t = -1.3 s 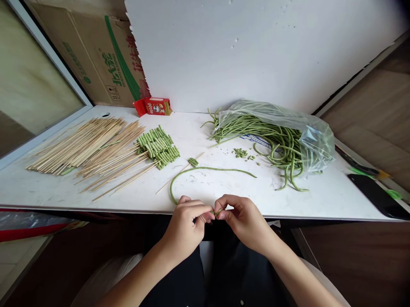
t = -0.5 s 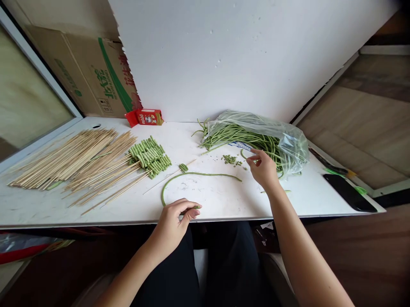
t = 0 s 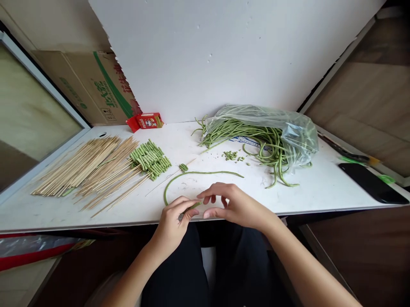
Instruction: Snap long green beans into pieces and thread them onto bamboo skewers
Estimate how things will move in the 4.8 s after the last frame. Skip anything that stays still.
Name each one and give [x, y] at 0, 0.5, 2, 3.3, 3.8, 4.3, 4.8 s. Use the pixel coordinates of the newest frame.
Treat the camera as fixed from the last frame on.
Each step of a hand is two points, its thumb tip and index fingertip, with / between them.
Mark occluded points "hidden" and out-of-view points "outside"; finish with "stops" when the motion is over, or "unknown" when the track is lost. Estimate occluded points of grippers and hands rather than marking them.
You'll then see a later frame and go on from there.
long green bean: [176, 177] [174, 182] [169, 188] [151, 210] [173, 199] [151, 195] [151, 196]
left hand: [197, 208]/[202, 205] [195, 208]/[198, 204] [194, 209]/[198, 215] [138, 194]/[144, 191] [168, 202]/[176, 183] [189, 211]/[193, 208] [187, 215]/[195, 223]
right hand: [204, 217]/[198, 199] [203, 207]/[201, 203] [204, 207]/[198, 213] [231, 171]/[230, 169] [210, 186]/[206, 181] [195, 210]/[192, 204] [195, 211]/[196, 220]

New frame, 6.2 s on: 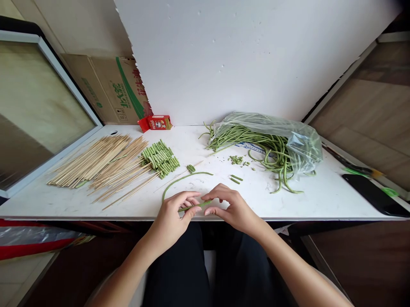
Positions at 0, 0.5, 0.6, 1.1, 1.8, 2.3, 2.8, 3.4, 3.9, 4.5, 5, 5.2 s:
long green bean: [167, 188] [168, 192] [168, 192] [168, 193] [166, 189] [170, 194] [170, 191] [172, 194] [175, 195] [179, 197] [182, 197] [185, 199]
short green bean piece: hidden hidden hidden hidden hidden hidden [216, 200] [239, 176] [235, 179] stops
left hand: [199, 207]/[201, 194] [202, 209]/[202, 204] [201, 209]/[203, 208] [201, 215]/[205, 225] [203, 210]/[206, 213] [207, 211]/[206, 220] [205, 209]/[206, 223] [202, 207]/[211, 199] [206, 212]/[211, 209] [208, 213]/[212, 212] [207, 217]/[210, 228] [209, 221]/[212, 232]
right hand: [205, 214]/[202, 200] [206, 205]/[204, 206] [206, 206]/[204, 207] [211, 213]/[207, 219] [209, 217]/[207, 213] [211, 208]/[208, 213] [210, 206]/[211, 207] [242, 171]/[237, 173] [214, 219]/[209, 206] [212, 214]/[210, 210] [210, 215]/[212, 223] [210, 217]/[215, 225]

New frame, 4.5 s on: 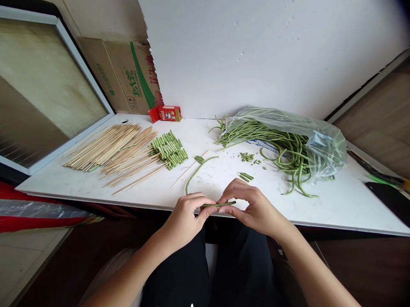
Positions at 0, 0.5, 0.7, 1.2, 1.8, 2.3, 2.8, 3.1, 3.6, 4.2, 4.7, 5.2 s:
left hand: [216, 208]/[220, 207] [214, 212]/[218, 224] [217, 216]/[219, 228] [213, 206]/[219, 209] [216, 207]/[216, 220] [216, 210]/[215, 225] [215, 203]/[218, 208] [217, 205]/[220, 211] [213, 203]/[218, 197] [213, 203]/[213, 202] [211, 206]/[216, 216] [213, 203]/[217, 205]
right hand: [220, 209]/[219, 205] [218, 211]/[220, 218] [218, 213]/[222, 221] [220, 212]/[219, 209] [220, 208]/[220, 213] [217, 212]/[219, 223] [253, 169]/[250, 168] [260, 165]/[252, 171] [246, 170]/[239, 174] [220, 205]/[218, 200] [218, 205]/[219, 213] [234, 182]/[231, 180]

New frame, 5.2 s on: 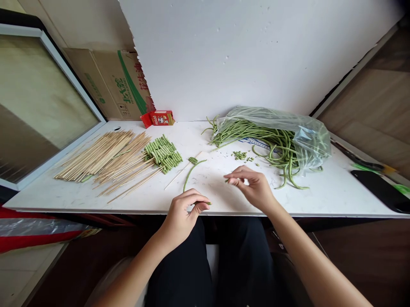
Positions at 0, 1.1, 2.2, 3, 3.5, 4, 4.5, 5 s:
long green bean: [184, 188] [188, 180] [179, 190] [180, 188] [180, 190] stops
short green bean piece: [229, 180] [246, 175] [246, 175] hidden hidden hidden hidden hidden
left hand: [208, 203]/[212, 204] [209, 204]/[205, 185] [204, 205]/[208, 217] [208, 205]/[210, 206] [211, 209]/[209, 197] [209, 204]/[210, 202] [211, 207]/[212, 212] [210, 209]/[211, 220]
right hand: [227, 180]/[224, 178] [211, 204]/[207, 200] [209, 211]/[214, 218] [261, 160]/[247, 167] [217, 202]/[215, 200] [219, 201]/[218, 202] [213, 203]/[213, 206] [212, 214]/[214, 218]

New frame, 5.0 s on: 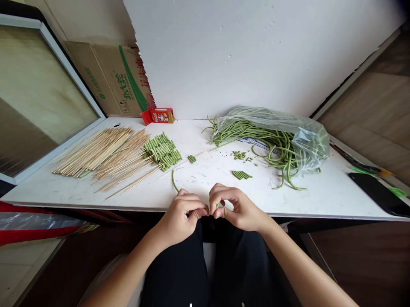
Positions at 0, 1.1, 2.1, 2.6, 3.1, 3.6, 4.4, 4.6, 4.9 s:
long green bean: [177, 190] [176, 191] [188, 203] [165, 195] [163, 200] [186, 200] [187, 199] [189, 197] [192, 199]
short green bean piece: [218, 206] [231, 178] [231, 178] [231, 178] [231, 178] [231, 178] hidden hidden hidden
left hand: [208, 207]/[209, 218] [202, 200]/[209, 187] [202, 200]/[207, 200] [198, 201]/[206, 207] [203, 199]/[207, 199] [204, 201]/[203, 196] [200, 198]/[203, 197] [197, 194]/[201, 194] [199, 197]/[203, 198]
right hand: [210, 212]/[211, 216] [245, 164]/[243, 167] [209, 199]/[206, 201] [207, 208]/[209, 214] [251, 163]/[247, 173] [243, 163]/[234, 177] [211, 196]/[211, 202] [210, 196]/[209, 197] [205, 202]/[203, 199]

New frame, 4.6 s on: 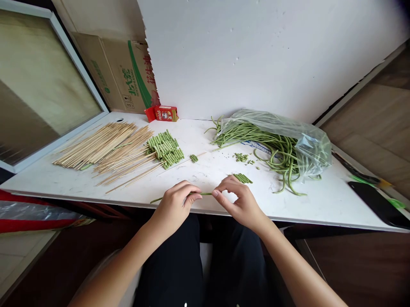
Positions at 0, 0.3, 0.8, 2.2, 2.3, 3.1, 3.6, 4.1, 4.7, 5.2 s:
long green bean: [191, 195] [194, 198] [170, 201] [196, 198] [197, 198] [191, 195] [192, 194] [196, 193] [208, 195] [207, 209]
short green bean piece: hidden hidden hidden hidden hidden [238, 174] [249, 179] hidden hidden hidden
left hand: [199, 194]/[203, 194] [201, 197]/[205, 197] [200, 204]/[204, 216] [202, 197]/[207, 198] [202, 197]/[208, 197] [204, 197]/[206, 196] [202, 195]/[205, 194] [201, 194]/[206, 188] [201, 196]/[207, 193] [201, 201]/[205, 211]
right hand: [212, 196]/[212, 197] [208, 202]/[205, 198] [209, 204]/[210, 213] [210, 201]/[208, 198] [210, 200]/[208, 199] [235, 173]/[234, 174] [258, 162]/[250, 174] [227, 186]/[224, 182] [212, 201]/[210, 190] [217, 202]/[208, 208]

